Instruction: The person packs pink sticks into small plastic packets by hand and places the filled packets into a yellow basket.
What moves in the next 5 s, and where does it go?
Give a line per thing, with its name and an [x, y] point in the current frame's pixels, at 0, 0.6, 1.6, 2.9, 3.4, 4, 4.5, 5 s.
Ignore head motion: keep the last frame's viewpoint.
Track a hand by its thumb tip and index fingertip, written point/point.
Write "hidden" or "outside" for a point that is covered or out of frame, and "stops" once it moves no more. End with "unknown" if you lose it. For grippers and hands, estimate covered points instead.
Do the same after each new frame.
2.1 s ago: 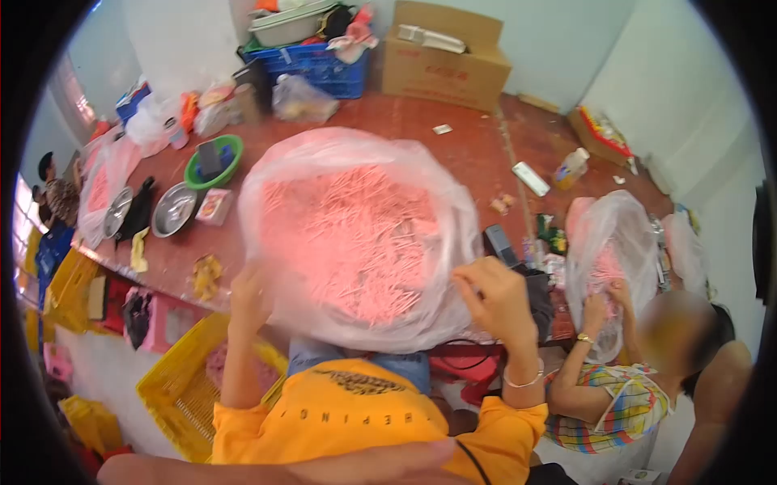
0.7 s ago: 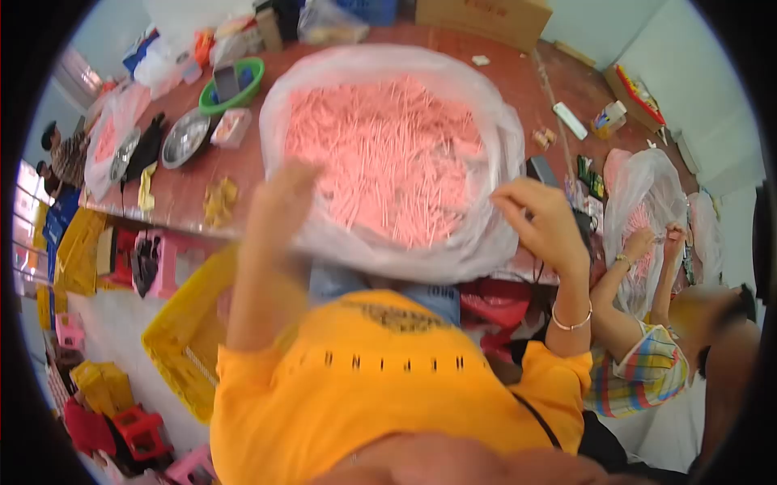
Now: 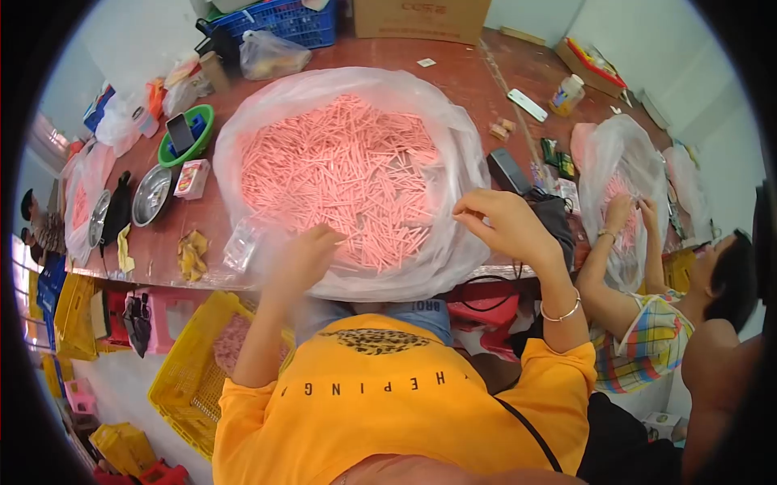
black cable: [516, 415] [516, 415] [516, 415] [527, 366] [528, 351] [496, 376] [493, 356] [478, 347]
left hand: [332, 249]/[343, 238] [320, 240]/[325, 228] [413, 281]/[421, 273] [504, 305]/[510, 297] [502, 262]/[509, 256] [477, 307]/[485, 297] [423, 294]/[430, 285] [270, 241]/[269, 235]
right hand: [464, 219]/[464, 214] [466, 222]/[468, 216] [475, 216]/[487, 216] [508, 136]/[506, 153] [522, 285]/[524, 289] [550, 284]/[476, 337] [556, 198]/[473, 241] [364, 225]/[368, 228]

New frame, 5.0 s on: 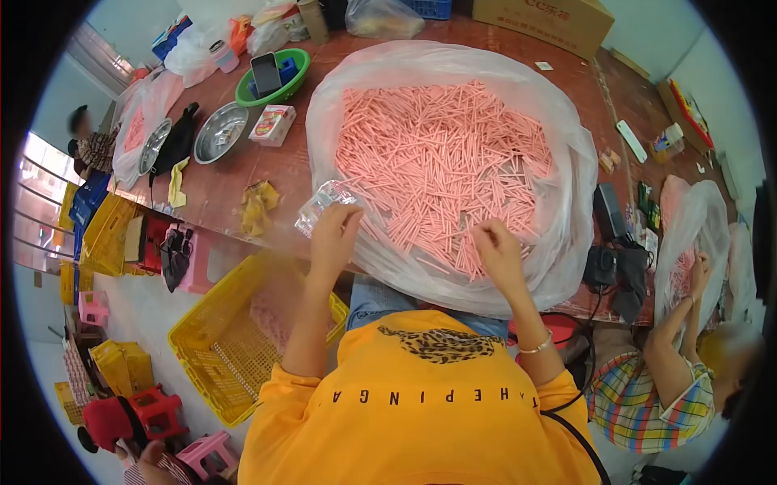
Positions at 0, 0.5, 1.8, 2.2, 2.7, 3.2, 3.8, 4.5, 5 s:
bundle of pink sticks: hidden hidden [490, 216] [481, 217] [481, 226] [482, 234] [481, 221] [497, 237] [506, 247]
left hand: [365, 219]/[365, 212] [405, 219]/[395, 207] [448, 220]/[450, 211] [460, 223]/[465, 207] [464, 232]/[469, 206] [469, 236]/[473, 228] [454, 220]/[454, 216] [477, 266]/[492, 230] [380, 233]/[384, 225]
right hand: [477, 230]/[478, 233] [438, 238]/[457, 218] [477, 208]/[478, 215] [472, 215]/[473, 217] [479, 220]/[470, 219] [499, 207]/[465, 210] [499, 207]/[472, 207] [464, 236]/[461, 235] [486, 234]/[484, 244]

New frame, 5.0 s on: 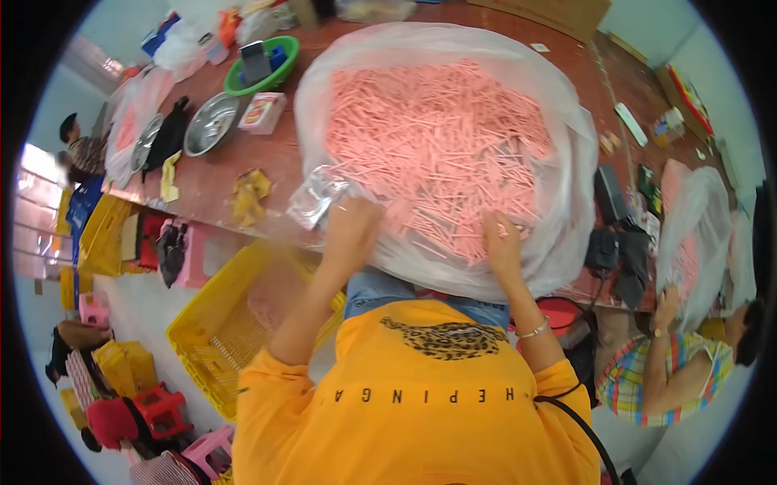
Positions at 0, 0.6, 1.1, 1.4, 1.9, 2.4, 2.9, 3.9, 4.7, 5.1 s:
bundle of pink sticks: [505, 229] [500, 230] [488, 223] [499, 220] [500, 218] [492, 223] [468, 216] [277, 176] stops
small clear plastic packet: [322, 194] [306, 183] [455, 214] [465, 223] [471, 237] [468, 240] [468, 212] [277, 175] stops
crumpled yellow-brown rag: [250, 196] [250, 196] [250, 196] [250, 196] [250, 196] [250, 196] [250, 196] [250, 196] [222, 185] [224, 181]
left hand: [372, 217]/[376, 208] [301, 183]/[290, 188] [452, 222]/[453, 220] [458, 222]/[459, 224] [460, 240]/[470, 232] [461, 237]/[466, 232] [459, 218]/[464, 200] [284, 177]/[260, 165] [242, 186]/[234, 175] [234, 192]/[225, 190]
right hand: [483, 216]/[482, 226] [480, 218]/[480, 230] [466, 223]/[468, 216] [501, 211]/[490, 227] [535, 181]/[503, 201] [520, 187]/[481, 196] [479, 222]/[490, 212] [468, 223]/[467, 220] [467, 228]/[466, 226] [466, 227]/[465, 226]

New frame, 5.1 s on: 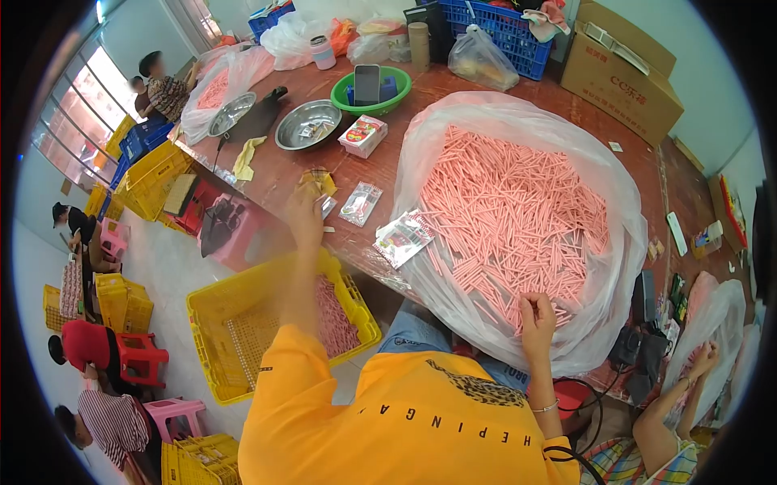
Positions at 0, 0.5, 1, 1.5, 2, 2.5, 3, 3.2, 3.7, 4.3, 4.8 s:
small clear plastic packet: [325, 206] [472, 283] [472, 283] [489, 261] [491, 252] [493, 260] [521, 272] [528, 274] [521, 276] stops
bundle of pink sticks: hidden hidden hidden hidden hidden [547, 296] [553, 286] [553, 282] [559, 285] [565, 291] [561, 293]
crumpled yellow-brown rag: [316, 186] [310, 202] stops
left hand: [319, 199]/[311, 194] [404, 190]/[402, 182] [414, 236]/[421, 226] [493, 257]/[488, 252] [485, 251]/[486, 243] [489, 257]/[487, 252] [516, 265]/[520, 249] [533, 272]/[536, 260] [536, 265]/[539, 249] [539, 264]/[539, 260] [538, 270]/[537, 266]
right hand: [524, 300]/[523, 300] [525, 300]/[525, 299] [521, 300]/[524, 299] [539, 265]/[542, 245] [535, 273]/[538, 256] [522, 311]/[538, 303] [556, 275]/[546, 276] [544, 278]/[545, 277] [543, 283]/[545, 284] [563, 288]/[556, 289] [574, 280]/[563, 302]

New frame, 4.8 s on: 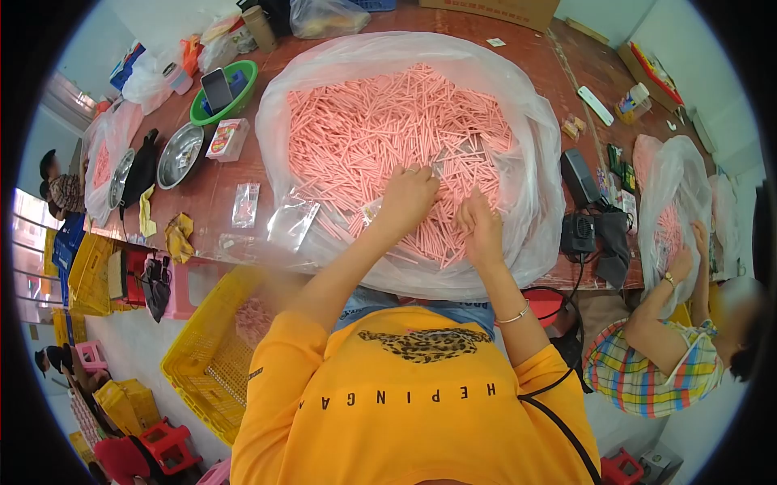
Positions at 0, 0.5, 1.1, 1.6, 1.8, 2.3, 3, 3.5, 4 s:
small clear plastic packet: [373, 212] [373, 212] [373, 212] [373, 212] [373, 212] [380, 203] [425, 235] [436, 246] [421, 217]
bundle of pink sticks: [469, 209] [454, 218] [462, 232] [473, 231] [477, 230] [477, 215] [470, 224] [474, 208] [425, 221]
left hand: [437, 193]/[434, 189] [447, 227]/[448, 225] [454, 229]/[458, 220] [463, 245]/[474, 225] [446, 243]/[453, 216] [380, 204]/[371, 197] [424, 226]/[420, 226] [424, 239]/[427, 239] [417, 226]/[422, 210]
right hand: [478, 189]/[475, 217] [475, 188]/[458, 212] [442, 235]/[433, 230] [448, 229]/[441, 227] [455, 219]/[451, 228] [456, 206]/[453, 212] [447, 215]/[448, 228] [493, 171]/[462, 187] [446, 226]/[452, 209]

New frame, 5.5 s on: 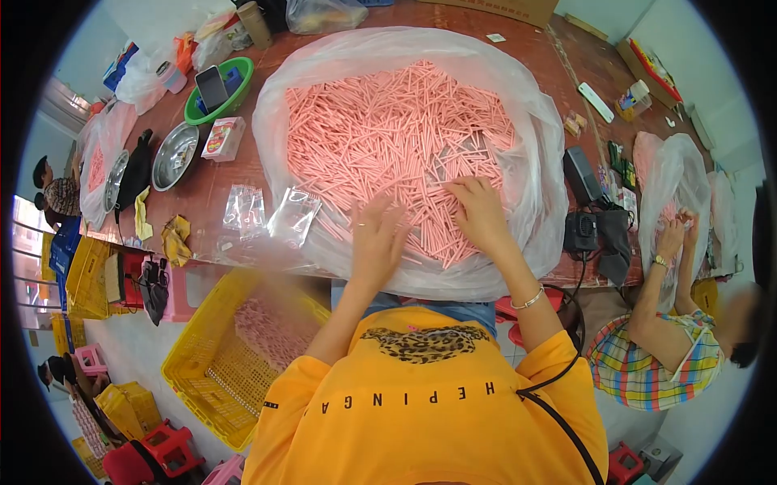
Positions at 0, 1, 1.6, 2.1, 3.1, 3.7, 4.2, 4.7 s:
bundle of pink sticks: hidden hidden hidden hidden [447, 198] [462, 207] [464, 206] [452, 218]
left hand: [407, 228]/[403, 208] [428, 272]/[432, 260] [425, 258]/[423, 252] [419, 241]/[417, 238] [438, 187]/[438, 181] [429, 211]/[432, 204] [432, 210]/[432, 191] [430, 221]/[424, 189]
right hand: [461, 207]/[449, 186] [461, 227]/[476, 214] [451, 241]/[458, 221] [439, 206]/[443, 191] [439, 205]/[452, 201] [467, 193]/[455, 204] [449, 199]/[450, 213] [445, 211]/[442, 213]

